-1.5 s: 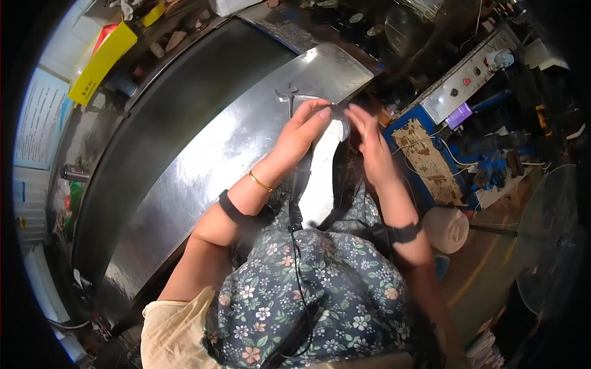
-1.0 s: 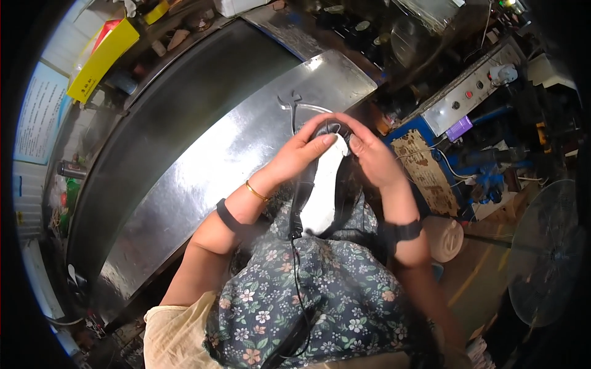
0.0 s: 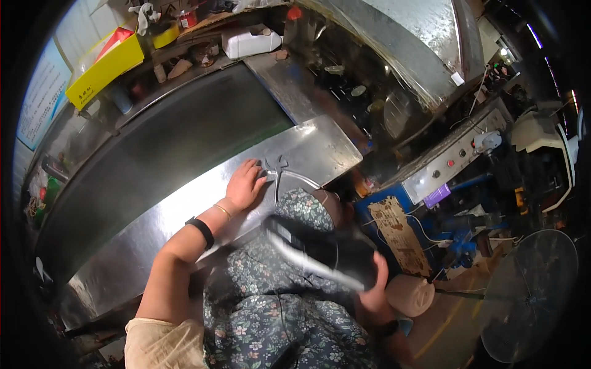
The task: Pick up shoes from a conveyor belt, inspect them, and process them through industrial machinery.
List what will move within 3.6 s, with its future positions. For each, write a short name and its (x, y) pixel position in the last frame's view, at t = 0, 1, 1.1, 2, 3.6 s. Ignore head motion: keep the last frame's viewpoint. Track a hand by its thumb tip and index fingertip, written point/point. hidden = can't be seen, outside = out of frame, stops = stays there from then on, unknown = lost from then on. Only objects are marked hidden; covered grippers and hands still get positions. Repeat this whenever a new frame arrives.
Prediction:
black shoe with white insole: (320, 254) (335, 88) stops
left hand: (264, 179)/(259, 169) (273, 184)/(271, 168) (262, 185)/(260, 169) (295, 295)/(309, 260) (306, 280)/(307, 250)
right hand: (385, 267)/(367, 249) (326, 129)/(322, 129) (311, 184)/(303, 185) (273, 275)/(262, 250) (303, 231)/(283, 222)

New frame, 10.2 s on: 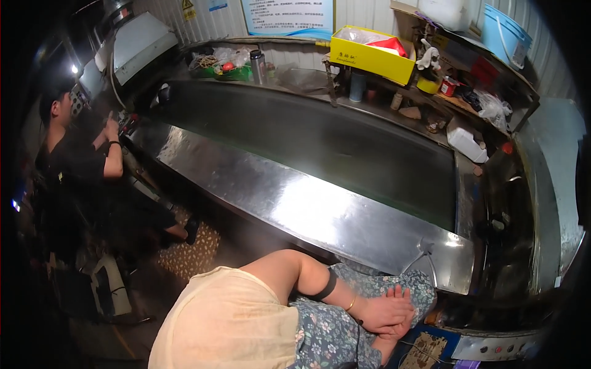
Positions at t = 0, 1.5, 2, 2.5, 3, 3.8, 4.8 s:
black shoe with white insole: hidden (273, 125) (273, 125) (273, 125) (272, 124) (391, 199) (445, 361)
left hand: (392, 332)/(408, 318) (389, 329)/(410, 316) (389, 329)/(409, 316) (363, 215)/(367, 208) (293, 140)/(270, 140) (330, 238)/(346, 221) (417, 316)/(438, 295)

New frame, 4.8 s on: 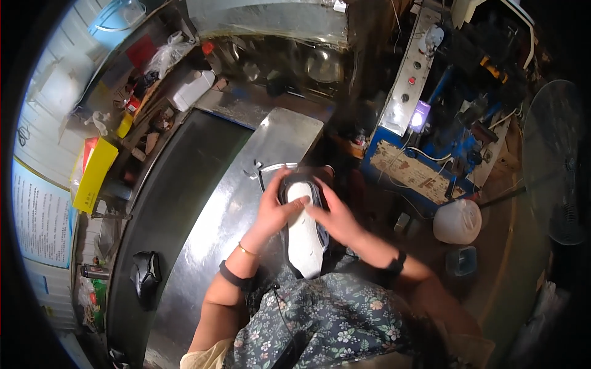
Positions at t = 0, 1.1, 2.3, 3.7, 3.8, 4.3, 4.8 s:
black shoe with white insole: (304, 224) (296, 229) (283, 236) (325, 165) (321, 123) (294, 92) (294, 92)
black shoe with white insole: (146, 279) (146, 279) (146, 279) (146, 279) (146, 279) (146, 279) (148, 250)
left hand: (305, 201)/(291, 173) (289, 194)/(290, 174) (274, 176)/(289, 173) (266, 195)/(256, 184) (266, 194)/(257, 184) (266, 193)/(257, 182) (165, 267)/(146, 264)
right hand: (310, 204)/(310, 185) (321, 222)/(321, 200) (309, 174)/(299, 168) (367, 167)/(353, 160) (341, 122)/(336, 117) (285, 227)/(274, 228) (287, 222)/(279, 223)

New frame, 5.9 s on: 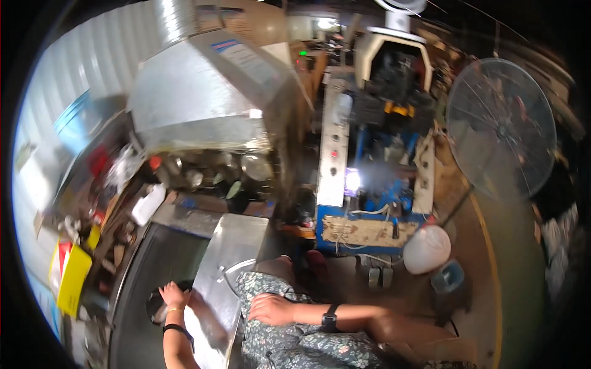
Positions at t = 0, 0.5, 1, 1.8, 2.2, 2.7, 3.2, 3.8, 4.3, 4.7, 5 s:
black shoe with white insole: (169, 301) (160, 293) (267, 291) (278, 304) (273, 306) (268, 304) (252, 306) (258, 316) (258, 317) (258, 315) (231, 329)
left hand: (189, 293)/(171, 282) (156, 293)/(145, 288) (256, 340)/(240, 305) (282, 280)/(266, 259) (268, 288)/(252, 271) (263, 288)/(250, 273) (243, 285)/(243, 294) (239, 298)/(244, 282) (260, 279)/(262, 266) (282, 299)/(257, 265) (246, 313)/(220, 283)
right hand: (257, 318)/(251, 317) (252, 316)/(247, 315) (287, 262)/(286, 238) (301, 304)/(299, 295) (298, 270)/(288, 288) (293, 283)/(287, 290) (270, 306)/(274, 284) (289, 312)/(286, 287) (263, 269)/(256, 270) (271, 280)/(260, 264) (251, 310)/(234, 278)

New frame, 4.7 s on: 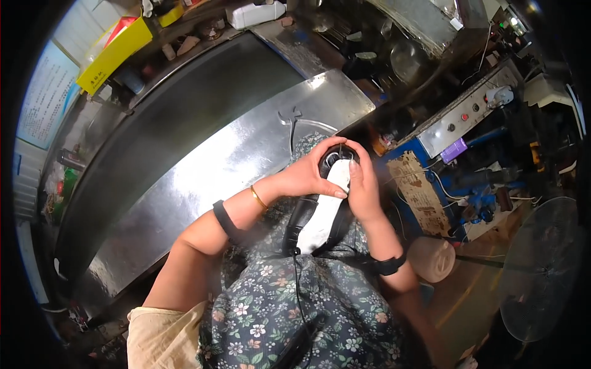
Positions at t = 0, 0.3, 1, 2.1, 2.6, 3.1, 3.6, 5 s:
black shoe with white insole: (323, 203) (292, 195) (158, 213) (160, 210) (145, 195) (145, 196) (147, 212) (272, 193)
metal pincer pliers: (297, 121) (297, 121) (297, 121) (297, 121) (297, 121) (297, 121) (297, 121) (284, 115)
left hand: (341, 196)/(343, 140) (297, 184)/(288, 129) (142, 224)/(130, 245) (133, 228)/(125, 226) (143, 207)/(117, 194) (137, 209)/(115, 200) (110, 221)/(121, 218) (269, 214)/(257, 187)
right hand: (348, 169)/(350, 144) (305, 184)/(313, 136) (292, 178)/(288, 172) (294, 182)/(289, 177) (289, 184)/(285, 180) (288, 184)/(284, 181) (266, 202)/(261, 179) (293, 134)/(298, 127)

